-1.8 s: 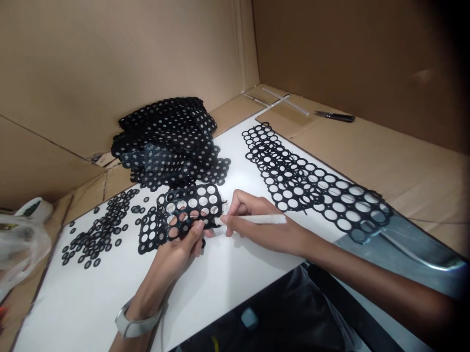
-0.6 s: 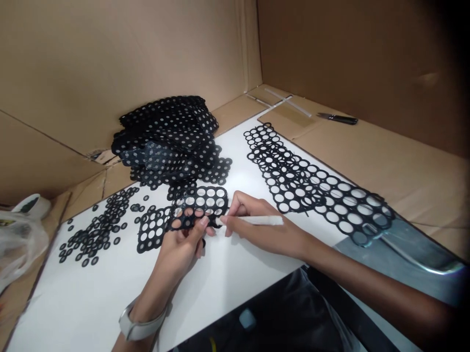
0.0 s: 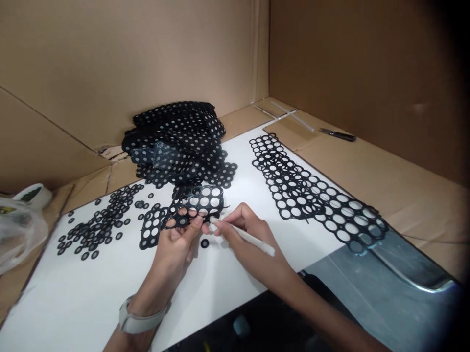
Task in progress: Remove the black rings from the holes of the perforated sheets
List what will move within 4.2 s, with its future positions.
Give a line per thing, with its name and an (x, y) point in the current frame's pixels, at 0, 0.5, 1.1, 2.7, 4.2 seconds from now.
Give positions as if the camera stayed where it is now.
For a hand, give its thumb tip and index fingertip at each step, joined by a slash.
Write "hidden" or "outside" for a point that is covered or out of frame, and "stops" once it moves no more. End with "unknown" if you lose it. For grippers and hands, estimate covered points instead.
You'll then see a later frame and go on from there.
white pen-shaped tool: (246, 237) (230, 236) (248, 216) (246, 224) (248, 218)
black perforated sheet with rings: (182, 214) (181, 213) (178, 217) (176, 221) (187, 220)
left hand: (209, 213)/(203, 222) (205, 215)/(197, 231) (206, 214)/(204, 217) (205, 225)/(207, 222) (181, 290)/(181, 275)
right hand: (218, 221)/(226, 227) (209, 222)/(216, 227) (218, 215)/(246, 213) (218, 222)/(242, 221) (236, 215)/(244, 214)

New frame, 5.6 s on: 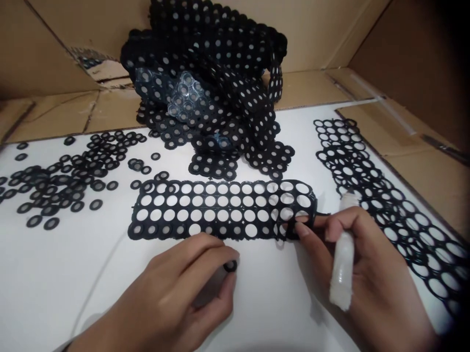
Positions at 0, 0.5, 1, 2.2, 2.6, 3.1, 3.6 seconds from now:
small black ring: (230, 265) (231, 274) (232, 276) (222, 263) (222, 262) (220, 261) (202, 243)
left hand: (222, 275)/(238, 256) (225, 279)/(231, 268) (221, 283)/(234, 271) (215, 270)/(224, 266) (215, 268)/(224, 264) (213, 265)/(228, 251) (199, 241)/(195, 239)

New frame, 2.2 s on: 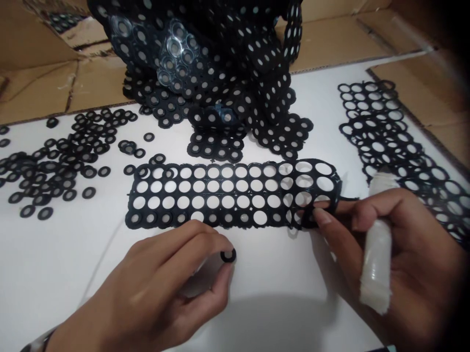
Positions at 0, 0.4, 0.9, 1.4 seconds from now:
small black ring: (228, 255) (228, 254) (226, 253) (204, 234)
left hand: (220, 261)/(230, 258) (220, 259)/(230, 255) (218, 256)/(234, 242) (201, 232)/(196, 231)

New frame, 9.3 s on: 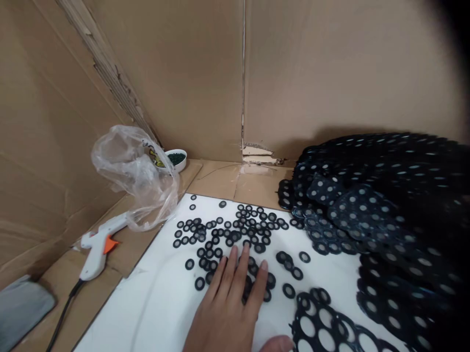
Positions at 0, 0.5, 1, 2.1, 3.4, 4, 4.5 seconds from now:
left hand: (285, 337)/(268, 261) (278, 316)/(267, 261) outside unknown

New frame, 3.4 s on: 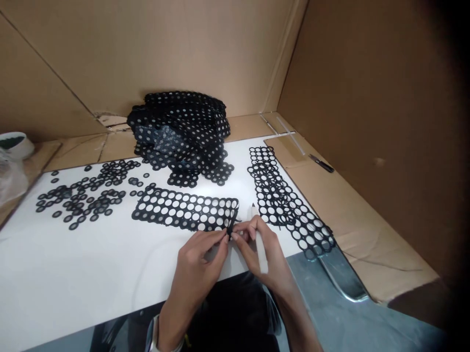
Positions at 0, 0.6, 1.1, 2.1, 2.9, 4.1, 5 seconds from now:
white pen-shaped tool: (259, 241) (258, 240) (259, 245) (293, 247) (275, 261) (276, 262) (291, 259)
left hand: (224, 240)/(230, 235) (224, 239)/(230, 235) (229, 241)/(231, 233) (230, 231)/(226, 226) (230, 229)/(226, 227) (229, 229)/(228, 226) (225, 228)/(224, 225)
right hand: (236, 234)/(254, 241) (237, 237)/(252, 239) (240, 236)/(253, 239) (303, 227)/(268, 241) (256, 244)/(246, 248) (254, 247)/(247, 248) (273, 239)/(272, 254)

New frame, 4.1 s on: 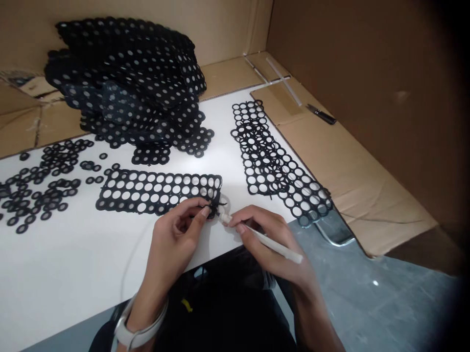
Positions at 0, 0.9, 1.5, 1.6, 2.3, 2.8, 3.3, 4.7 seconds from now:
white pen-shaped tool: (264, 239) (281, 234) (247, 215) (248, 215) (247, 222) (257, 218) (250, 212) (222, 231)
black perforated sheet with rings: (160, 193) (159, 193) (152, 196) (151, 195) (158, 194) (166, 197) (162, 196) (155, 208)
left hand: (209, 208)/(209, 204) (203, 207)/(203, 203) (201, 213)/(200, 203) (200, 212)/(198, 209) (203, 216)/(204, 214) (155, 205)/(162, 207) (146, 211)/(148, 202) (182, 231)/(193, 210)
right hand: (239, 225)/(230, 228) (260, 213)/(260, 230) (212, 215)/(240, 215) (211, 214)/(241, 213) (215, 219)/(240, 218) (226, 210)/(250, 212) (223, 208)/(240, 207) (193, 234)/(213, 232)

